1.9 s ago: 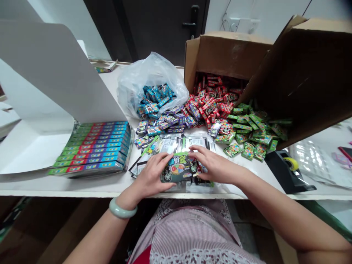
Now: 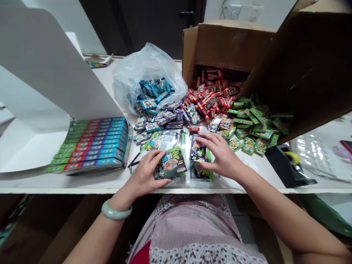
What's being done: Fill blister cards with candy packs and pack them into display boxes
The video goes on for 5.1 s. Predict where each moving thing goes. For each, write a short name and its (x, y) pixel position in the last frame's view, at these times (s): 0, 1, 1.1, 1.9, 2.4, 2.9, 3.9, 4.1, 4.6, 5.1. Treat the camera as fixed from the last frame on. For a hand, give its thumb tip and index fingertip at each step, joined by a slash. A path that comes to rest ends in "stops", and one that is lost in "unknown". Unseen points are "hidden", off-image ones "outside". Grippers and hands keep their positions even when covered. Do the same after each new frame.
black and green blister card: (171, 164) (163, 169) (164, 171) (153, 168) (164, 164) (169, 170) (182, 190) (184, 196) stops
blue candy pack: hidden (143, 127) (145, 127) (178, 139) (193, 151) (189, 169) (180, 166) (179, 171) stops
left hand: (167, 178)/(167, 151) (163, 188)/(159, 155) (162, 192)/(159, 157) (153, 182)/(148, 154) (162, 179)/(159, 151) (167, 184)/(166, 155) (174, 180)/(167, 158) (174, 187)/(169, 164) (170, 182)/(172, 169) (173, 176)/(173, 174)
right hand: (200, 160)/(193, 139) (160, 130)/(157, 129) (150, 128)/(149, 127) (186, 139)/(180, 138) (192, 160)/(190, 141) (196, 174)/(182, 158) (190, 172)/(186, 163) (189, 181)/(184, 174) (194, 175)/(191, 172) (189, 176)/(193, 176)

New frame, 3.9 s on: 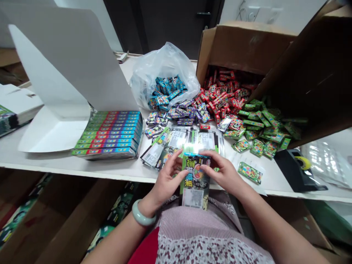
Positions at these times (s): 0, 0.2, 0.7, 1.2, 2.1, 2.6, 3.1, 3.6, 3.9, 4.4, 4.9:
black and green blister card: (195, 180) (197, 185) (195, 184) (197, 183) (194, 187) (197, 186) (195, 178) (198, 179) (200, 181) (199, 182) (196, 183)
blue candy pack: (195, 156) (194, 162) (196, 161) (197, 162) (193, 165) (199, 163) hidden hidden hidden hidden hidden
left hand: (188, 170)/(182, 149) (188, 176)/(183, 155) (184, 171)/(186, 160) (189, 164)/(189, 163) (186, 169)/(185, 167) (184, 168)/(188, 162) (185, 158)/(187, 158) (189, 161)/(189, 158) (191, 162)/(191, 159) (192, 161)/(193, 162) (196, 162)/(193, 161)
right hand: (204, 164)/(200, 155) (203, 172)/(198, 165) (207, 167)/(204, 164) (204, 166)/(207, 167) (205, 170)/(202, 167) (206, 167)/(203, 166) (257, 153)/(253, 150) (264, 162)/(264, 165) (263, 154)/(264, 157) (199, 157)/(204, 161) (195, 159)/(198, 158)

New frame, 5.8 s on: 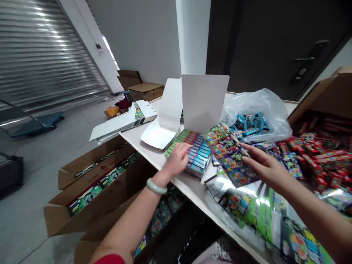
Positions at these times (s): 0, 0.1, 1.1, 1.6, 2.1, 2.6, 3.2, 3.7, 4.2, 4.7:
black and green blister card: (231, 155) (222, 148) (185, 132) (189, 139) (186, 152) hidden hidden hidden hidden hidden
green printed display box with lid: (191, 153) (191, 153) (191, 153) (191, 153) (191, 153) (191, 153) (185, 146) (189, 149) (191, 151) (193, 152)
left hand: (190, 158)/(197, 151) (185, 150)/(190, 147) (186, 149)/(187, 148) (181, 147)/(181, 147) (178, 140)/(175, 140) (170, 119)/(171, 120) (166, 126)/(172, 118) (177, 125)/(175, 121) (169, 160)/(170, 149) (169, 162)/(168, 150)
right hand: (238, 158)/(234, 146) (233, 152)/(229, 140) (196, 138)/(190, 127) (199, 144)/(192, 135) (191, 155)/(189, 146) (226, 116)/(224, 115) (205, 135)/(204, 122) (206, 131)/(205, 129) (201, 174)/(197, 163) (203, 175)/(198, 166)

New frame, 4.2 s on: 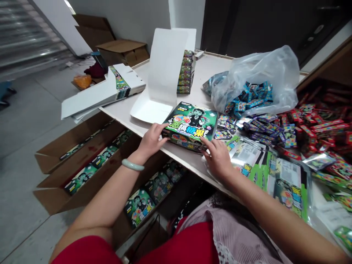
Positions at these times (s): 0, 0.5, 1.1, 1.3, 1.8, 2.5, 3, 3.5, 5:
left hand: (168, 137)/(169, 125) (168, 139)/(166, 126) (166, 139)/(163, 140) (166, 139)/(163, 140) (166, 138)/(164, 139) (168, 138)/(166, 140) (168, 137)/(166, 139) (168, 136)/(166, 132) (176, 144)/(178, 132)
right hand: (205, 149)/(200, 138) (206, 150)/(201, 141) (207, 152)/(202, 141) (207, 152)/(202, 141) (208, 153)/(204, 141) (206, 154)/(207, 141) (206, 152)/(205, 142) (202, 151)/(204, 141) (212, 142)/(211, 133)

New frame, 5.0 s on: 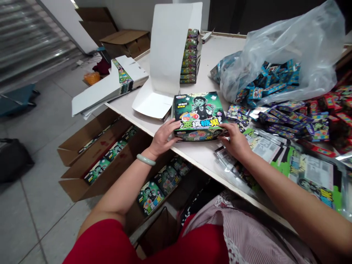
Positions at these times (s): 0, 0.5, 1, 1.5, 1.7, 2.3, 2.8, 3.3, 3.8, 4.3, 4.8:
left hand: (180, 139)/(181, 125) (181, 139)/(181, 126) (182, 139)/(180, 123) (182, 140)/(180, 125) (181, 141)/(180, 124) (182, 140)/(181, 127) (183, 141)/(182, 127) (186, 139)/(188, 127) (175, 140)/(175, 142) stops
right hand: (220, 136)/(219, 126) (220, 137)/(218, 125) (214, 139)/(219, 125) (214, 136)/(218, 125) (216, 137)/(217, 125) (220, 136)/(217, 126) (223, 136)/(218, 126) (223, 137)/(219, 127) (220, 137)/(219, 127) (219, 137)/(219, 127) (197, 136)/(188, 129)

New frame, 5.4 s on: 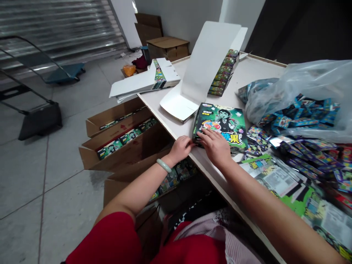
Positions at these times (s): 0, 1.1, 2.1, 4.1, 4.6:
left hand: (195, 143)/(192, 147) (195, 144)/(194, 137) (201, 132)/(194, 117) unknown
right hand: (202, 141)/(197, 133) (201, 145)/(195, 134) (240, 145)/(250, 130) unknown

